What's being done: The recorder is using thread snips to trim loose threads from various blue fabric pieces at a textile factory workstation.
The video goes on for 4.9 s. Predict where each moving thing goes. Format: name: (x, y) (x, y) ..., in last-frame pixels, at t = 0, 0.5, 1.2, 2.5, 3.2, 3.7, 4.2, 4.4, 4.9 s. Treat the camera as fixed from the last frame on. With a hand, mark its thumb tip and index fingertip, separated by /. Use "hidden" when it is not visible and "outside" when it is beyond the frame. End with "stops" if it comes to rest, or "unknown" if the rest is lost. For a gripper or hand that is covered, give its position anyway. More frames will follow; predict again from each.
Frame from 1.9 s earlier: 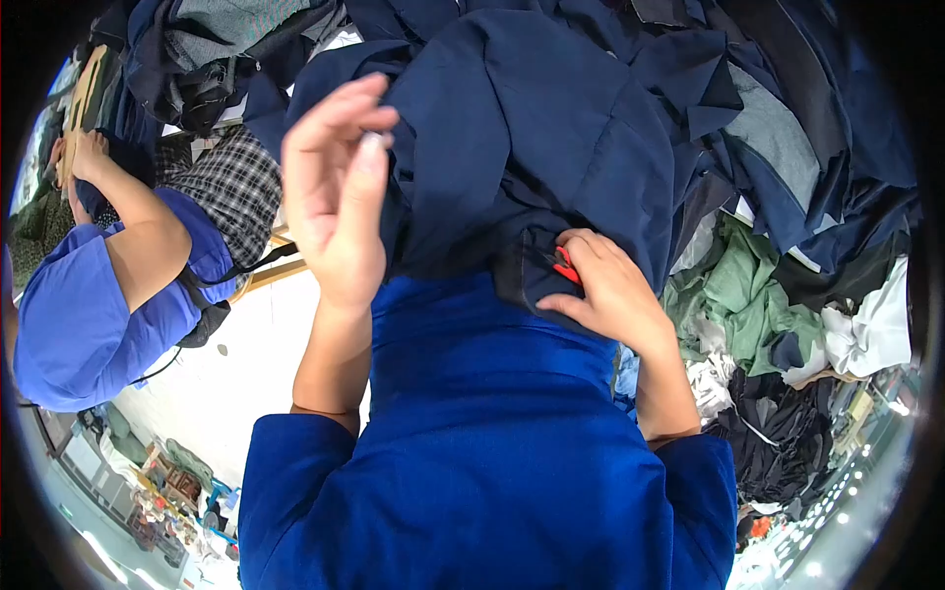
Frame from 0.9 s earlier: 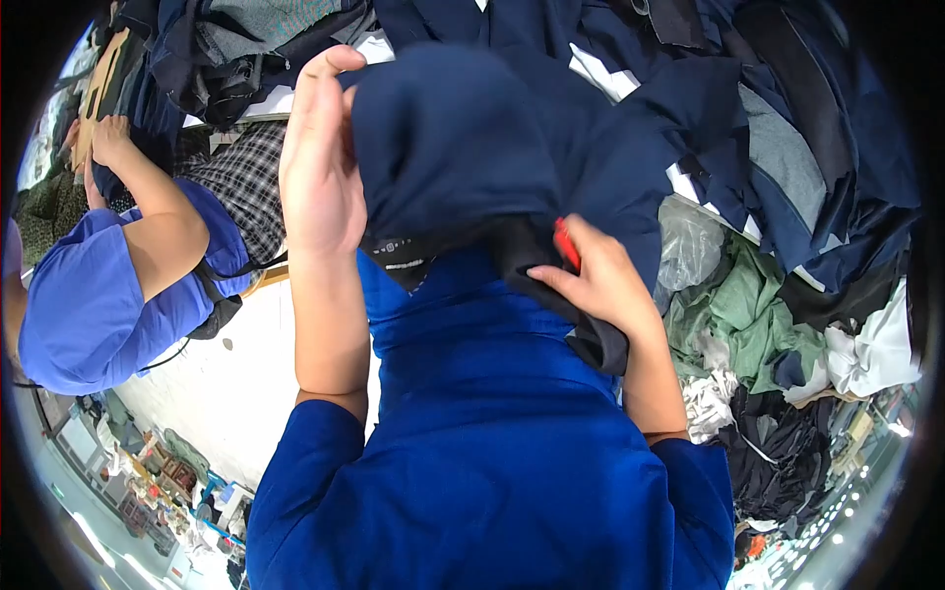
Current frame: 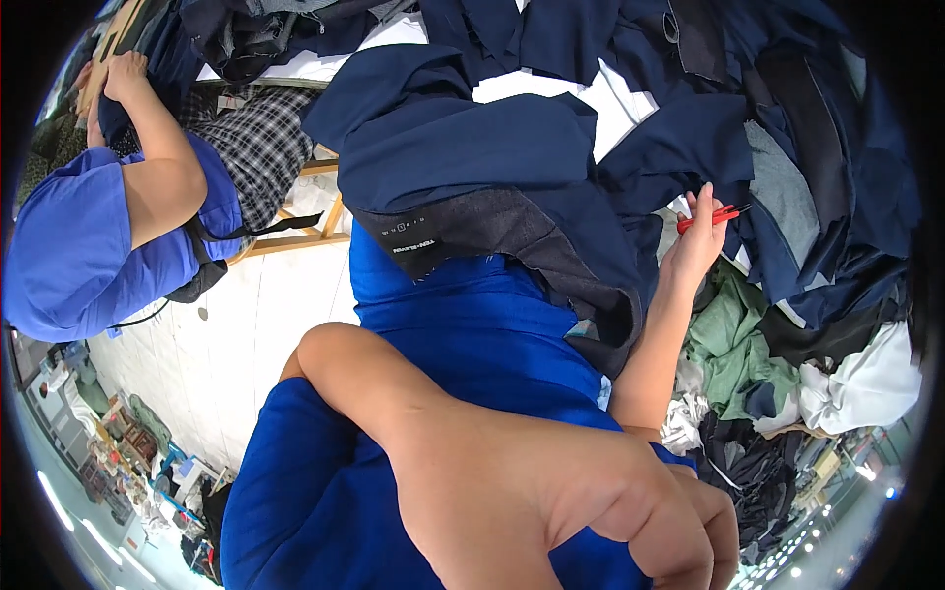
red thread snips: (712, 217) (716, 197) (743, 249) (684, 249) (640, 263) (647, 262) (704, 292) (731, 302) (727, 282)
navy blue garment with dark waistband: (499, 174) (499, 174) (573, 147) (557, 143) (535, 148) (531, 152) (555, 151) (573, 150) (600, 151)
left hand: outside (629, 352)/(632, 336) (603, 238)/(607, 224) (584, 222)/(588, 207) (592, 222)/(599, 212) (598, 231)/(603, 221) (607, 236)/(617, 215) (632, 267)/(646, 242) (638, 273)/(641, 259)
right hand: (709, 188)/(705, 192) (696, 178)/(721, 164) (682, 232)/(710, 252) (698, 249)/(695, 214) (625, 258)/(638, 237) (627, 257)/(649, 235) (661, 279)/(669, 272) (687, 297)/(692, 285) (690, 281)/(683, 269)

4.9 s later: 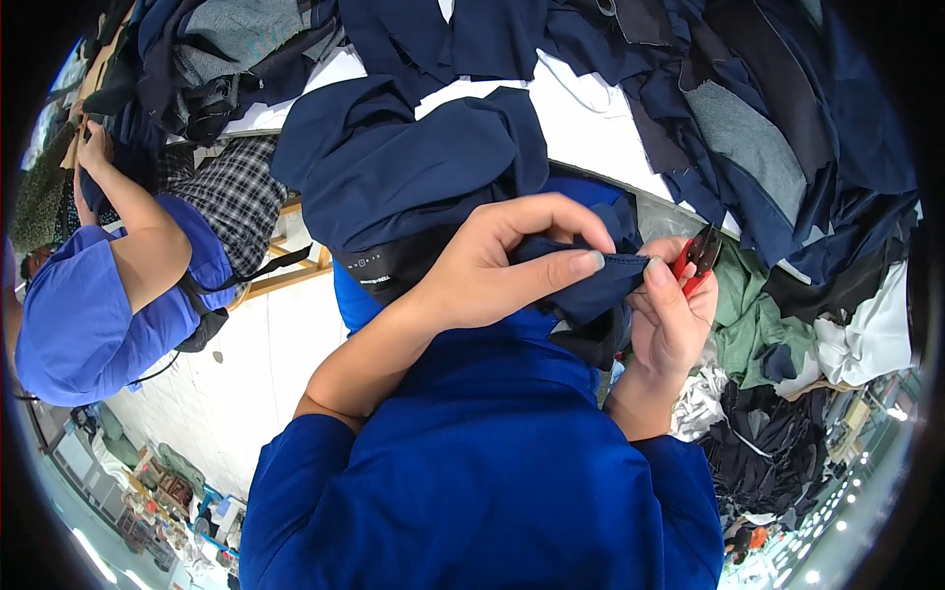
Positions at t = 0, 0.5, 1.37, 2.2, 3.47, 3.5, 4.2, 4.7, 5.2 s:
red thread snips: (695, 261) (675, 267) (670, 263) (666, 257) (636, 274) (636, 274) (631, 272) (672, 251) (648, 164)
navy blue garment with dark waistband: (443, 184) (453, 180) (456, 182) (452, 183) (447, 182) (447, 182) (449, 179) (456, 166) (410, 124)
left hand: (590, 271)/(593, 255) (587, 262)/(598, 253) (584, 264)/(594, 253) (587, 258)/(593, 248) (574, 234)/(586, 212) (576, 235)/(586, 211) (573, 238)/(584, 213) (567, 235)/(584, 221) (545, 205)/(557, 188)
right hand: (653, 268)/(645, 256) (632, 281)/(632, 242) (624, 275)/(629, 251) (620, 275)/(627, 248) (608, 268)/(644, 227) (609, 267)/(644, 227) (607, 262)/(639, 226) (644, 284)/(660, 202) (590, 161)/(592, 157)

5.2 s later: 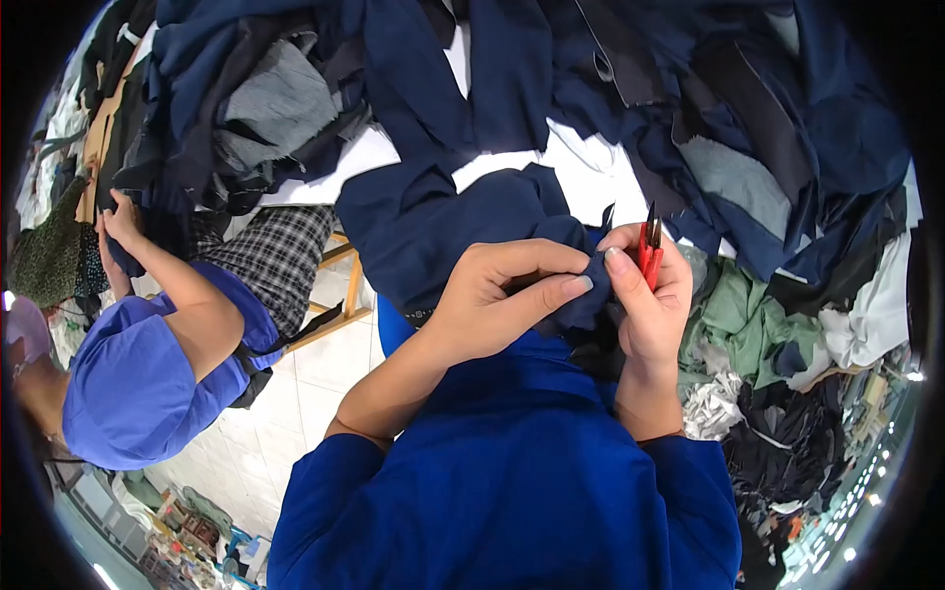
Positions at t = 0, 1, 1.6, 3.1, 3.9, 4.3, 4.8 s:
red thread snips: (650, 251) (743, 262) (730, 253) (698, 220) (694, 253) (694, 244) (716, 174)
navy blue garment with dark waistband: (465, 229) (478, 226) (473, 235) (481, 245) (474, 245) (474, 242) (486, 243)
left hand: (575, 290)/(583, 273) (673, 204)/(701, 183) (648, 197)/(686, 184) (628, 233)/(658, 250) (637, 179)/(633, 212) (625, 190)/(640, 209) (646, 221)/(653, 247)
right hand: (607, 254)/(608, 248) (709, 278)/(752, 187) (694, 250)/(728, 173) (694, 235)/(693, 173) (666, 260)/(698, 184) (668, 255)/(695, 175) (716, 195)/(728, 136)

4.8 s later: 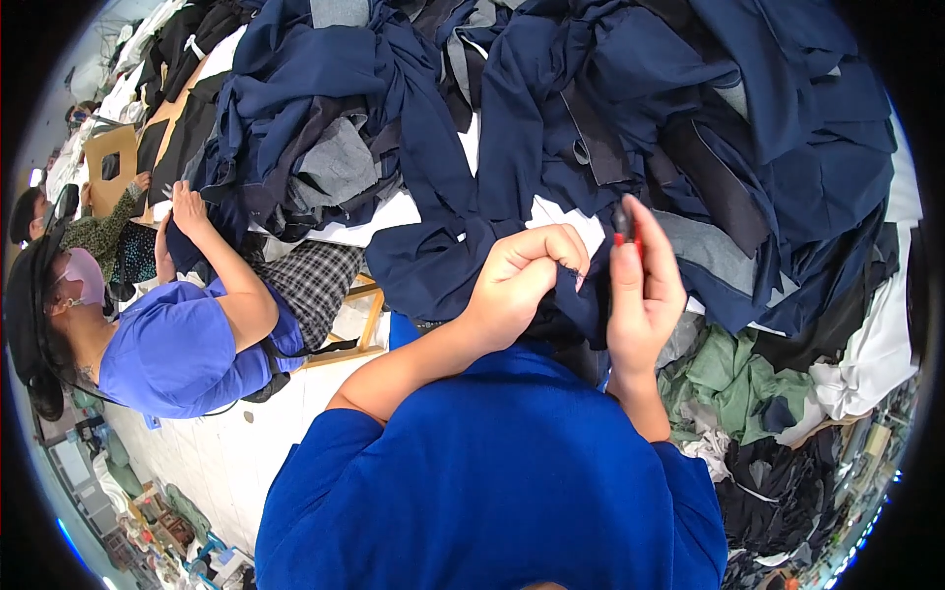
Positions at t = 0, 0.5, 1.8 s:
red thread snips: (622, 233) (678, 248) (624, 266)
navy blue garment with dark waistband: (458, 274) (460, 275) (438, 255)
left hand: (561, 267)/(562, 282) (559, 268)/(564, 282) (557, 273)/(559, 236)
right hand: (620, 248)/(634, 205) (647, 230)/(638, 219) (578, 268)/(577, 258)

